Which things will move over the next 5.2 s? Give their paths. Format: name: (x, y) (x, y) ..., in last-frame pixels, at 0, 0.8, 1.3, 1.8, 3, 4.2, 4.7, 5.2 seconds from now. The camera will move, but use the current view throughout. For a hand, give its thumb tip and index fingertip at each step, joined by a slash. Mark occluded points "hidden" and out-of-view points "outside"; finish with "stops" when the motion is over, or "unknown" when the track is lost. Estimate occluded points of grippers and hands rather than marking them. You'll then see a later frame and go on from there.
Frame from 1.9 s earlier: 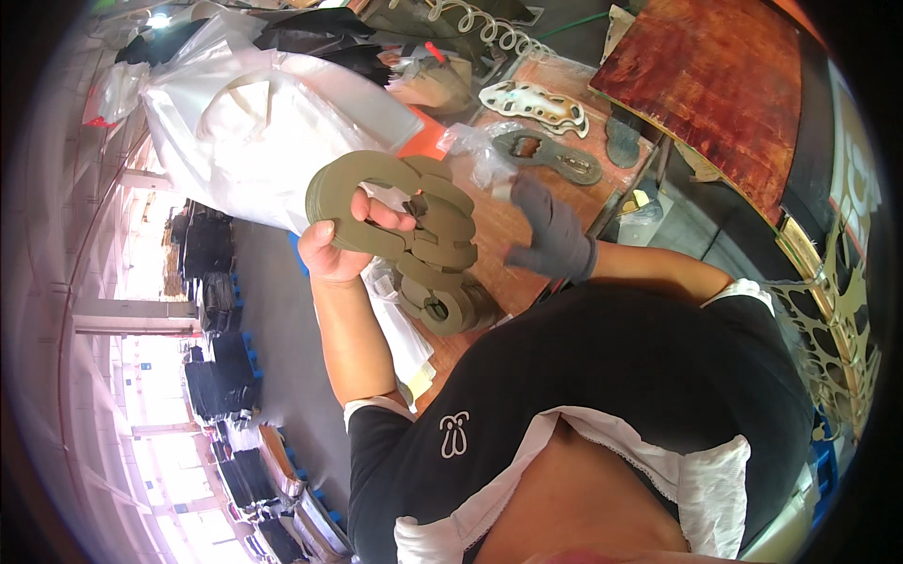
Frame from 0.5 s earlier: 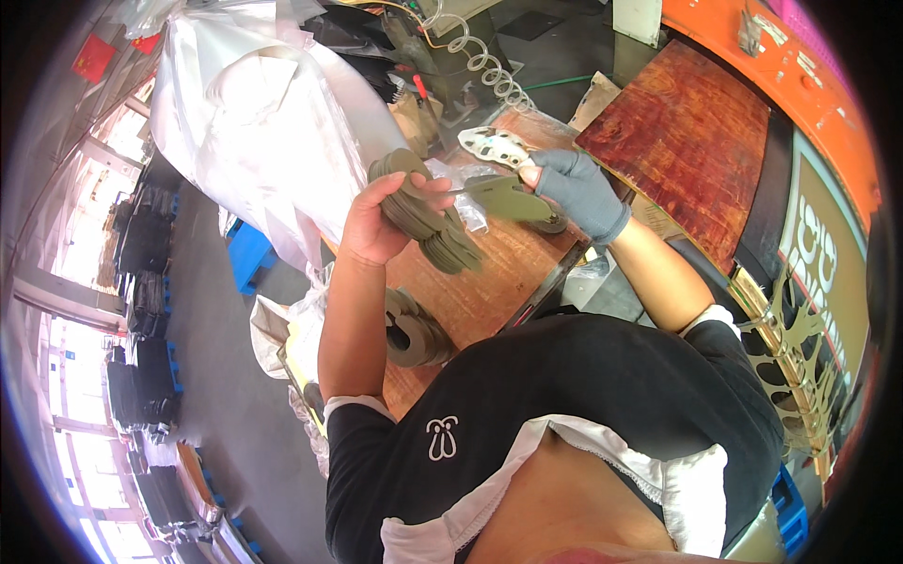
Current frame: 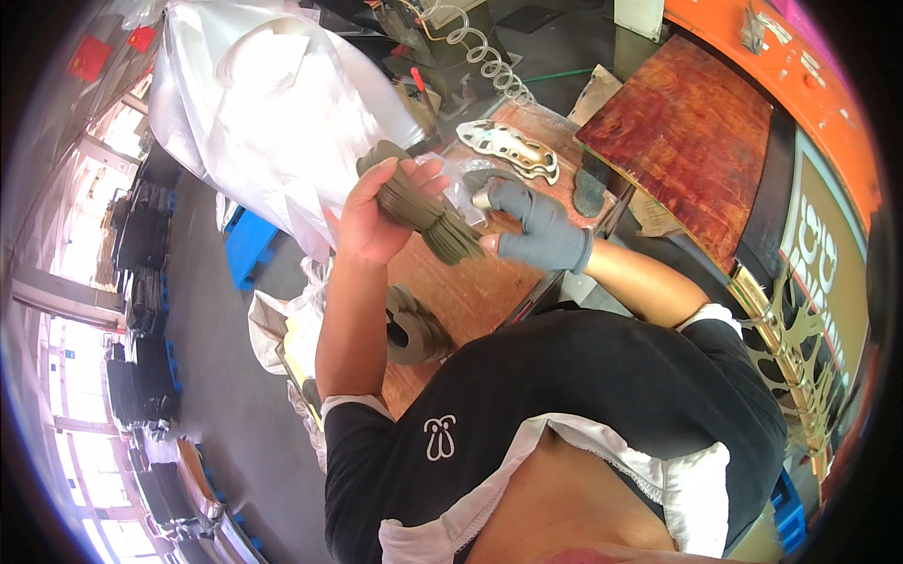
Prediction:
bunch of olive-green shoe cutouts: (420, 209) (438, 215) (445, 215) (444, 211) (443, 220) (435, 220) (423, 224) (420, 233)
left hand: (382, 165)/(411, 165) (396, 163)/(426, 167) (394, 162)/(423, 162) (404, 165)/(442, 168) (393, 183)/(437, 183) (373, 181)/(416, 180) (362, 185)/(404, 182) (381, 192)/(407, 188)
right hand: (485, 246)/(478, 211) (495, 211)/(489, 199) (483, 242)/(474, 202) (493, 266)/(463, 228) (499, 239)/(483, 221) (497, 280)/(470, 239) (505, 238)/(483, 210) (490, 261)/(484, 214)

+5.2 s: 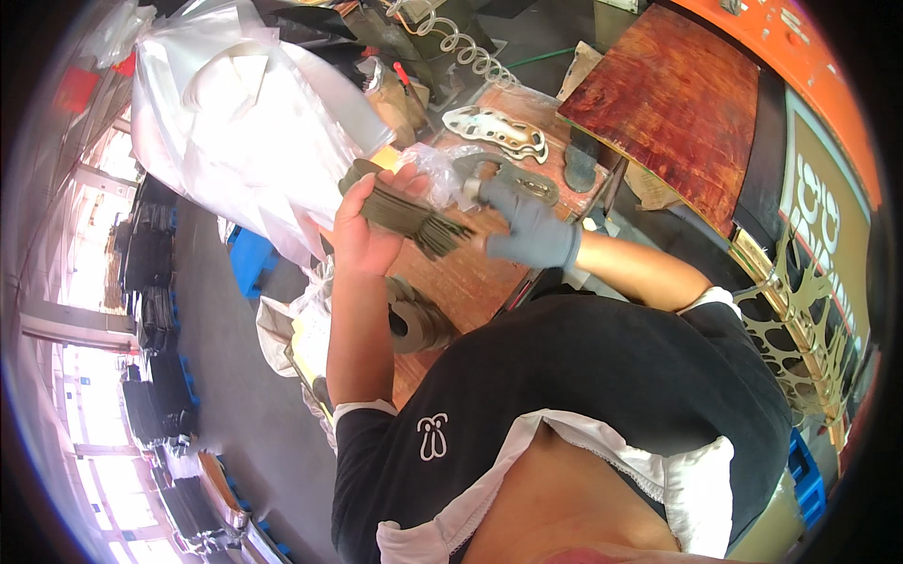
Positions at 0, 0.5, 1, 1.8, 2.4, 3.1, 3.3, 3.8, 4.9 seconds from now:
bunch of olive-green shoe cutouts: (405, 214) (469, 288) (449, 306) (368, 294) (332, 297) (375, 305) (391, 303) (408, 301) (413, 309)
left hand: (363, 177)/(389, 171) (476, 298)/(489, 290) (435, 319)/(443, 283) (342, 306)/(351, 288) (327, 308)/(361, 292) (335, 317)/(349, 289) (344, 310)/(366, 288) (382, 302)/(370, 297) (373, 327)/(391, 315)
right hand: (476, 238)/(468, 190) (491, 277)/(448, 244) (458, 299)/(443, 289) (406, 318)/(399, 308) (338, 271)/(345, 269) (402, 301)/(401, 308) (420, 316)/(421, 323) (444, 333)/(459, 337) (427, 273)/(426, 290)

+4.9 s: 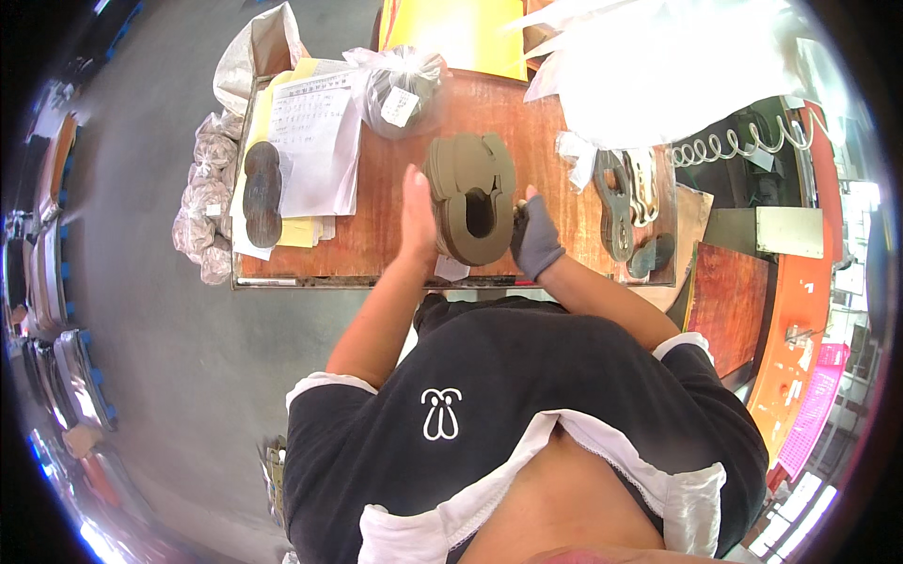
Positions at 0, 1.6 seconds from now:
bunch of olive-green shoe cutouts: (470, 190) (414, 162)
left hand: (425, 164)/(432, 165) (367, 113)/(376, 123)
right hand: (527, 185)/(501, 191) (533, 148)/(507, 157)

